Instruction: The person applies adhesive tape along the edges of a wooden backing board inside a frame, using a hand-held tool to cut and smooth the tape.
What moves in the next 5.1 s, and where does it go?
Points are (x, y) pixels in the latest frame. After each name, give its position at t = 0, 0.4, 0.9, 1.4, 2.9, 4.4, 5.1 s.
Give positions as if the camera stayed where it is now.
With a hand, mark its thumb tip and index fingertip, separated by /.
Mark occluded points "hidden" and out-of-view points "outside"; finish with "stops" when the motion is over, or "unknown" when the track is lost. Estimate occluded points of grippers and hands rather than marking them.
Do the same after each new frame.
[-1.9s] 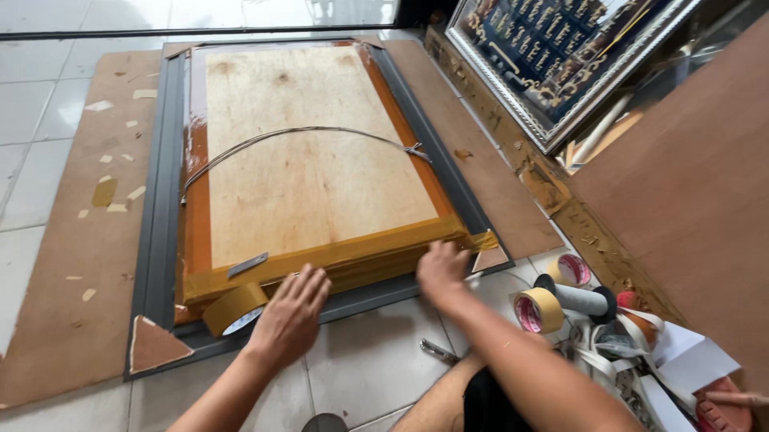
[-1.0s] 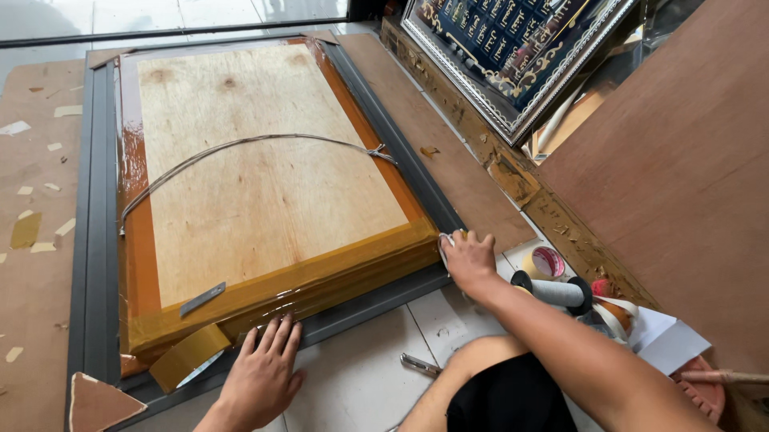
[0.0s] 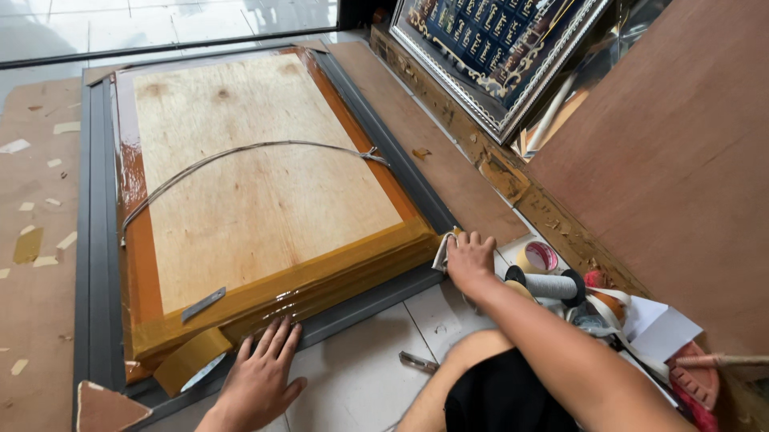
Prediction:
brown packing tape roll: (192, 362) (192, 362) (192, 362) (192, 362) outside outside outside
white cloth rag: (443, 252) (448, 259) (460, 261) (383, 319) (297, 329) (328, 315) (228, 370)
left hand: (306, 380)/(298, 326) (307, 385)/(300, 327) (304, 386)/(300, 325) (304, 388)/(299, 324) (26, 407)/outside outside (48, 390)/outside
right hand: (452, 255)/(451, 242) (461, 260)/(455, 248) (479, 269)/(472, 255) (335, 303)/(337, 292) (307, 322)/(294, 314) (334, 317)/(314, 302) (229, 370)/(217, 349)

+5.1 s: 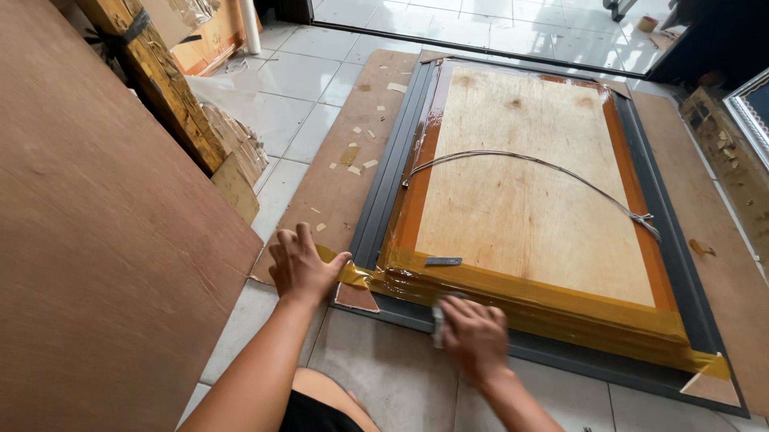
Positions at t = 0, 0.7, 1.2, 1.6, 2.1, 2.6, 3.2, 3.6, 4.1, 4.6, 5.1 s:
white cloth rag: (440, 322) (368, 305) (356, 277) (344, 284) (339, 285) (513, 341) (380, 300) (492, 329) outside stops
flat metal cutter blade: (443, 262) (443, 262) (443, 262) (443, 262) (443, 262) (443, 262) (443, 262) (443, 262) (443, 262) (423, 244) hidden
left hand: (349, 255)/(307, 237) (326, 256)/(286, 240) (328, 260)/(291, 239) (329, 263)/(290, 241) (335, 260)/(301, 227) (352, 303)/(354, 299) (348, 311)/(361, 299) (364, 306)/(368, 294) (376, 288)/(381, 286) (326, 257)/(283, 234) (326, 263)/(287, 241)
right hand: (442, 322)/(439, 300) (369, 303)/(368, 278) (356, 301)/(345, 281) (343, 310)/(329, 284) (352, 298)/(343, 262) (520, 348)/(512, 322) (394, 309)/(375, 289) (503, 339)/(487, 321) (488, 289)/(492, 289) (416, 256)/(424, 258) (339, 266)/(346, 274)

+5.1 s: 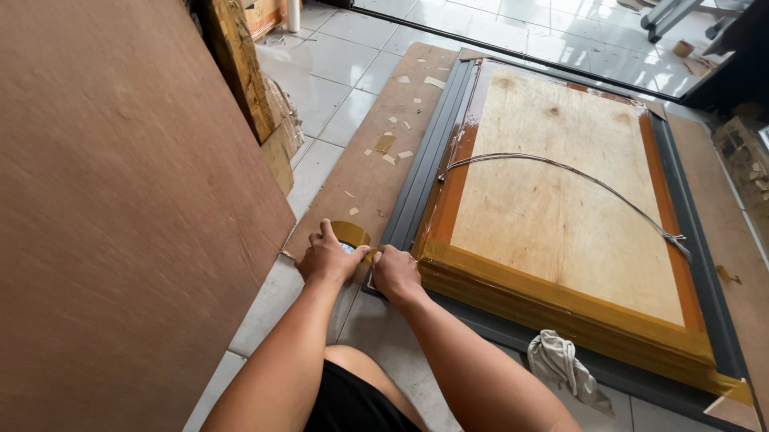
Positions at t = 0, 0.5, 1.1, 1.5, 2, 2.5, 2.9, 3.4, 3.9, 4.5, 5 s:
brown packing tape roll: (348, 238) (352, 239) (346, 256) (484, 315) (514, 349) (531, 360) (528, 357) (527, 353) (524, 316) (532, 323) (537, 319)
flat metal cutter blade: hidden hidden hidden (549, 383) (537, 387) (511, 399) stops
left hand: (365, 249)/(327, 223) (368, 251)/(329, 222) (362, 278)/(335, 257) (496, 371)/(467, 313) (542, 394)/(500, 364) (551, 400)/(515, 374) (556, 387)/(523, 368) (527, 375)/(532, 345) (528, 342)/(538, 301) (549, 345)/(547, 313) (560, 341)/(554, 313)
right hand: (376, 253)/(380, 262) (376, 257)/(378, 266) (452, 294)/(452, 299) (559, 383)/(555, 395) (548, 392)/(539, 386) (579, 351)/(546, 359) (555, 359)/(551, 362) (567, 355)/(564, 359) (765, 396)/(762, 403) (768, 410)/(763, 415) outside/(761, 416)

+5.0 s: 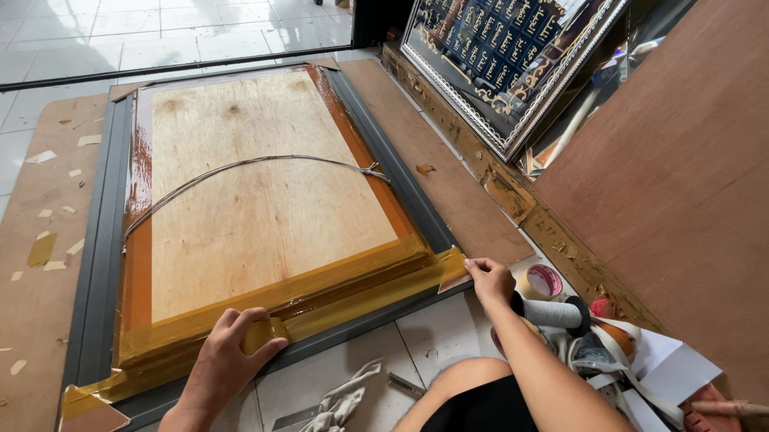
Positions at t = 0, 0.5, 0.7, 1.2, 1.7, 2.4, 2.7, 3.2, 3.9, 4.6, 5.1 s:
brown packing tape roll: (262, 335) (265, 334) (265, 335) (266, 335) (263, 335) (259, 335) (260, 334) (267, 336) (271, 332) (275, 329) (276, 329)
white cloth rag: (338, 403) (338, 403) (338, 403) (338, 403) (338, 403) (333, 396) (398, 340) (430, 282) (339, 319) (413, 282) (449, 274)
left hand: (282, 344)/(269, 320) (287, 346)/(273, 320) (288, 346)/(274, 321) (287, 344)/(273, 322) (286, 344)/(268, 319) (283, 341)/(269, 319) (283, 341)/(268, 318) (293, 340)/(276, 319) (299, 337)/(284, 316) stops
right hand: (467, 261)/(468, 267) (465, 261)/(468, 266) (465, 262)/(467, 265) (459, 251)/(465, 259) (391, 285)/(392, 276) (334, 391)/(357, 387) (383, 288)/(391, 299) (423, 289)/(423, 275) (344, 334)/(329, 327) (418, 303)/(407, 283) (459, 297)/(444, 269)

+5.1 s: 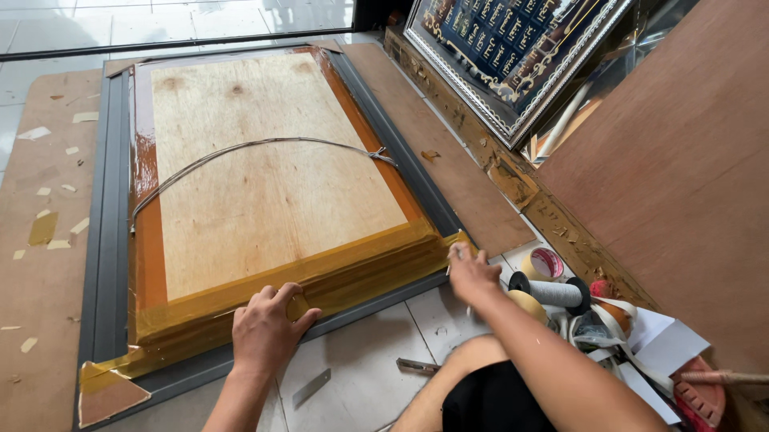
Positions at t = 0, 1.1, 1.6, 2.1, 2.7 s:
brown packing tape roll: (292, 307) (292, 308) (291, 307) (291, 305) (153, 355)
white cloth rag: (453, 258) (467, 258) (471, 247) (434, 269) (348, 300)
left hand: (319, 312)/(299, 296) (318, 313)/(298, 298) (317, 311)/(298, 298) (315, 310)/(297, 293) (138, 362)/(164, 321)
right hand: (465, 279)/(450, 252) (455, 271)/(447, 252) (467, 265)/(465, 236) (425, 291)/(420, 269) (349, 324)/(330, 297)

